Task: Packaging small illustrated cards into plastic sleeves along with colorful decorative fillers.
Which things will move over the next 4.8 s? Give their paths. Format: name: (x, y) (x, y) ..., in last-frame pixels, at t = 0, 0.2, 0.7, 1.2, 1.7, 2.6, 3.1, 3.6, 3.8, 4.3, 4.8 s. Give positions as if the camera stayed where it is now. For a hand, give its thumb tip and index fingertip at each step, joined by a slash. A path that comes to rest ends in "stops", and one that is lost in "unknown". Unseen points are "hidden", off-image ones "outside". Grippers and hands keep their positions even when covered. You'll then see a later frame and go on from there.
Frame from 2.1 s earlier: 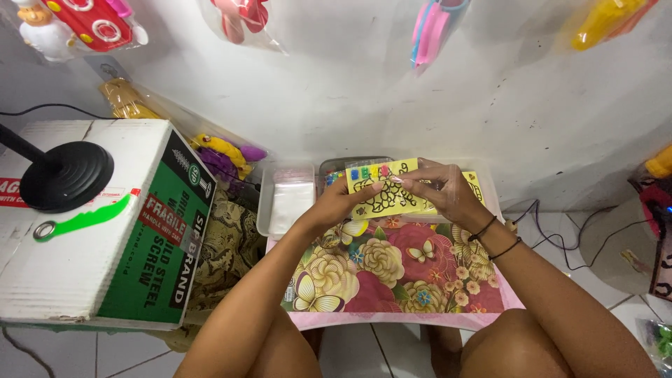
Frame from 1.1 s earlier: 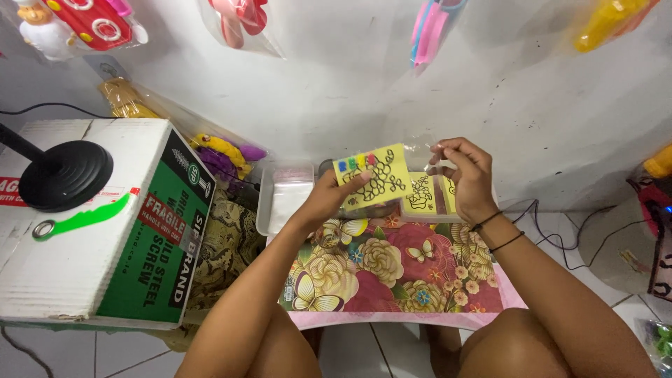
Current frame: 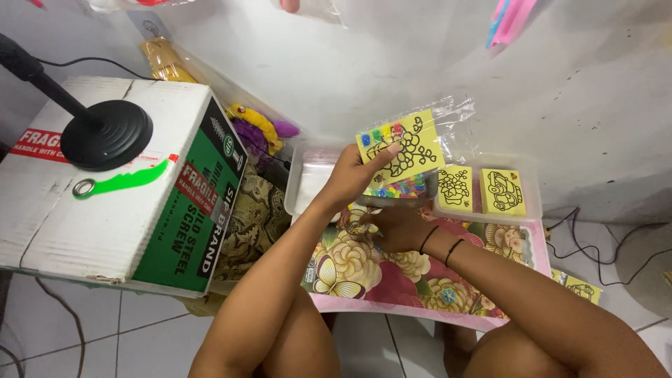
yellow flower card in clear sleeve with colorful fillers: (400, 149) (400, 149) (401, 151) (401, 153) (402, 153) (432, 157) (431, 162) (425, 152) (422, 152) (427, 155) (418, 145)
left hand: (398, 150)/(396, 161) (396, 151)/(395, 160) (397, 153)/(397, 160) (396, 154)/(394, 159) (399, 153)/(397, 163) (410, 172)/(414, 167) (406, 184)/(413, 164) (398, 175)/(405, 156) (394, 180)/(403, 157) (402, 182)/(406, 157) (396, 177)/(399, 150)
right hand: (373, 232)/(362, 221) (379, 246)/(360, 230) (371, 236)/(361, 225) (373, 236)/(362, 229) (375, 233)/(362, 222) (451, 161)/(459, 171) (449, 172)/(450, 162) (448, 165)/(451, 150) (446, 170)/(449, 148) (435, 167)/(445, 152) (439, 174)/(439, 145)

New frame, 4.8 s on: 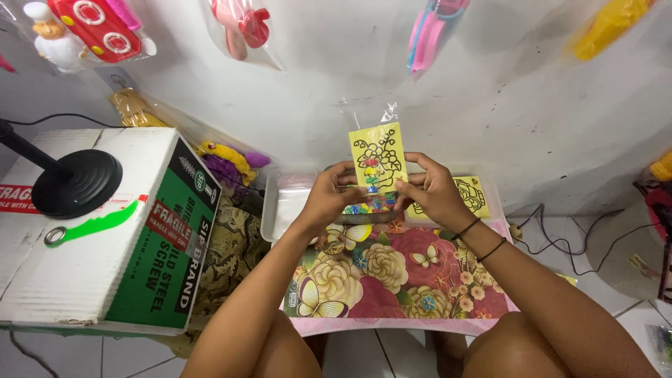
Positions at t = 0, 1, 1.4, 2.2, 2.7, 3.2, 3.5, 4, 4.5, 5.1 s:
yellow flower card in clear sleeve with colorful fillers: (378, 160) (376, 165) (385, 181) (375, 195) (374, 197) (378, 205) (381, 204) (383, 199) (385, 203) (390, 203)
left hand: (362, 191)/(363, 166) (363, 181)/(363, 169) (367, 190)/(365, 174) (353, 173)/(355, 165) (354, 174)/(354, 173) (358, 180)/(357, 184) (360, 186)/(354, 197) (356, 195)/(358, 203) (355, 210)/(357, 207) (365, 222)/(364, 201)
right hand: (399, 184)/(398, 158) (399, 187)/(392, 169) (412, 172)/(422, 131) (404, 176)/(395, 165) (401, 177)/(399, 173) (406, 179)/(397, 177) (406, 177)/(398, 172) (402, 184)/(405, 184) (404, 186)/(408, 186) (411, 188)/(417, 188)

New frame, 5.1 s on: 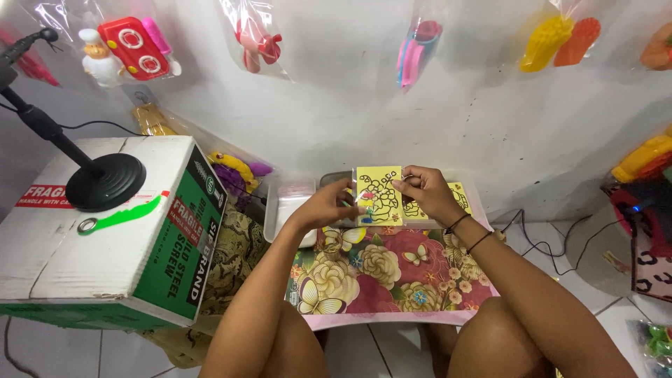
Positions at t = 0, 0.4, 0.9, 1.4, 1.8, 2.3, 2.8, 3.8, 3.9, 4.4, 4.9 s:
yellow flower card in clear sleeve with colorful fillers: (379, 196) (383, 204) (388, 212) (405, 210) (402, 219) (401, 221) (403, 220) (419, 220) (445, 212) (541, 272) outside
left hand: (358, 212)/(357, 195) (357, 228)/(363, 206) (359, 239)/(364, 217) (371, 235)/(371, 231) (379, 250)/(372, 250) (374, 250)/(368, 249) (377, 236)/(369, 232) (371, 239)/(366, 244) (356, 249)/(356, 248) (310, 256)/(310, 252) (297, 253)/(296, 248)
right hand: (397, 183)/(402, 184) (403, 191)/(408, 192) (407, 200)/(413, 199) (424, 197)/(429, 195) (418, 203)/(425, 201) (418, 207)/(424, 206) (421, 205)/(426, 203) (439, 205)/(446, 205) (467, 197)/(473, 199) (558, 264)/(551, 264) (571, 376)/(565, 377)

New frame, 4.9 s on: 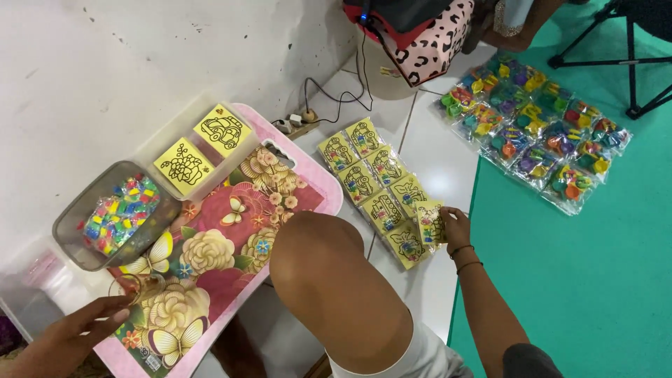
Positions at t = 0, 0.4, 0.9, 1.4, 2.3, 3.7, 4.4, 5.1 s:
yellow flower card in clear sleeve with colorful fillers: (430, 223) (420, 221) (414, 203) (404, 182) (406, 190) (408, 187) (408, 187) hidden
left hand: (120, 316)/(127, 306) (124, 326)/(136, 316) (126, 331)/(143, 325) (127, 337)/(143, 329) (130, 337)/(142, 328) (130, 333)/(144, 325) (128, 331)/(141, 320) (57, 273)/(66, 261)
right hand: (443, 208)/(441, 210) (438, 214)/(440, 210) (433, 201)/(432, 193) (421, 178)/(420, 170) (420, 189)/(419, 177) (389, 211)/(381, 193) (421, 188)/(423, 188) (321, 168)/(315, 169)

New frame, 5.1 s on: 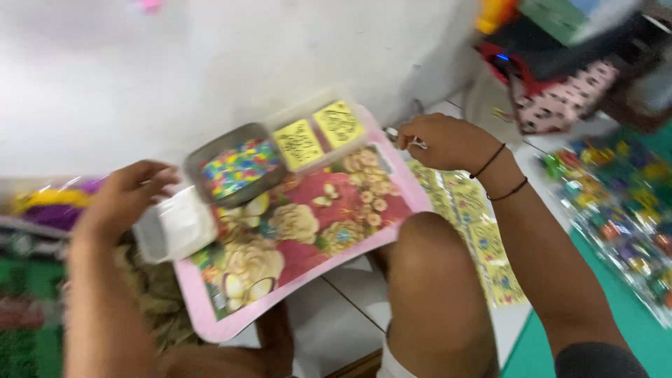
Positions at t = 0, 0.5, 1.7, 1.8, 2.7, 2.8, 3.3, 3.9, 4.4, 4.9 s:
empty clear plastic sleeve: hidden hidden hidden (206, 198) (185, 138) (201, 130) (243, 159) (243, 169) (239, 166) (239, 174)
left hand: (165, 185)/(171, 177) (189, 222)/(190, 215) (198, 224)/(199, 211) (218, 213)/(213, 211) (165, 177)/(178, 169) (178, 172)/(189, 165) (211, 190)/(226, 180) (233, 183)/(233, 175) (229, 181)/(231, 187) (225, 182)/(228, 182)
right hand: (416, 151)/(408, 151) (282, 209)/(281, 207) (297, 211)/(300, 206) (296, 211)/(300, 205) (248, 169)/(286, 172) (252, 140)/(281, 153) (266, 148)/(263, 148) (255, 154)/(256, 155) (254, 153)/(250, 148) (247, 153)/(244, 157)

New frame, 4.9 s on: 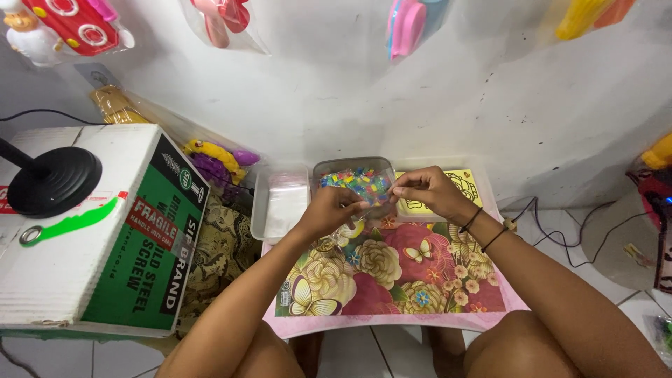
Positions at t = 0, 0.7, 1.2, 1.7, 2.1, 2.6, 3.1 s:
left hand: (364, 207)/(363, 207) (368, 221)/(365, 219) (367, 219)/(363, 213) (363, 217)/(365, 202) (362, 220)/(369, 201) (360, 218)/(367, 199) (358, 216)/(364, 198)
right hand: (396, 191)/(390, 193) (395, 185)/(382, 203) (400, 179)/(387, 212) (412, 163)/(389, 179) (447, 196)/(445, 191) (446, 203)/(442, 196) (452, 201)/(448, 187)

